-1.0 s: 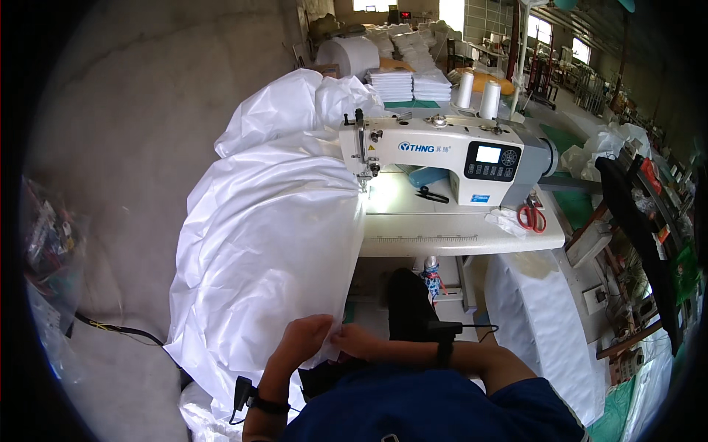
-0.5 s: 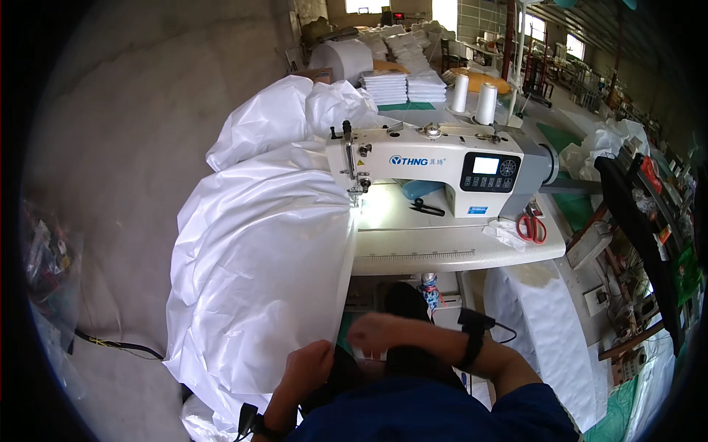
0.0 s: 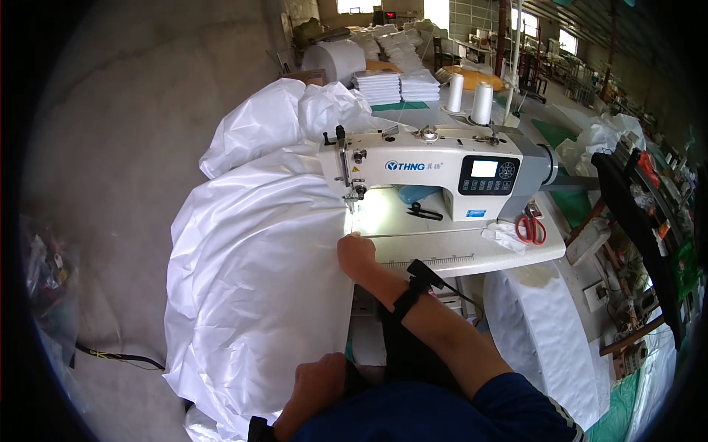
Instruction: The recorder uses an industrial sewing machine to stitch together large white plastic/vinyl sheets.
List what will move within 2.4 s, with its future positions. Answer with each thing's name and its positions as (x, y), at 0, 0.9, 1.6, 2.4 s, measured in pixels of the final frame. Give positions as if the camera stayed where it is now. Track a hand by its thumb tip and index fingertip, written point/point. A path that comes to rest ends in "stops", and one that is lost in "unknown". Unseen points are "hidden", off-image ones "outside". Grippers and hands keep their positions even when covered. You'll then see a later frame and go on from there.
large white plastic sheet: (262, 250) (271, 227) (266, 213) (263, 200)
left hand: (340, 371)/(338, 368) (351, 304)/(348, 307) (295, 248)/(289, 238) (299, 218)/(292, 208)
right hand: (349, 256)/(354, 239) (352, 271)/(358, 250) (353, 256)/(359, 236) (357, 240)/(359, 227)

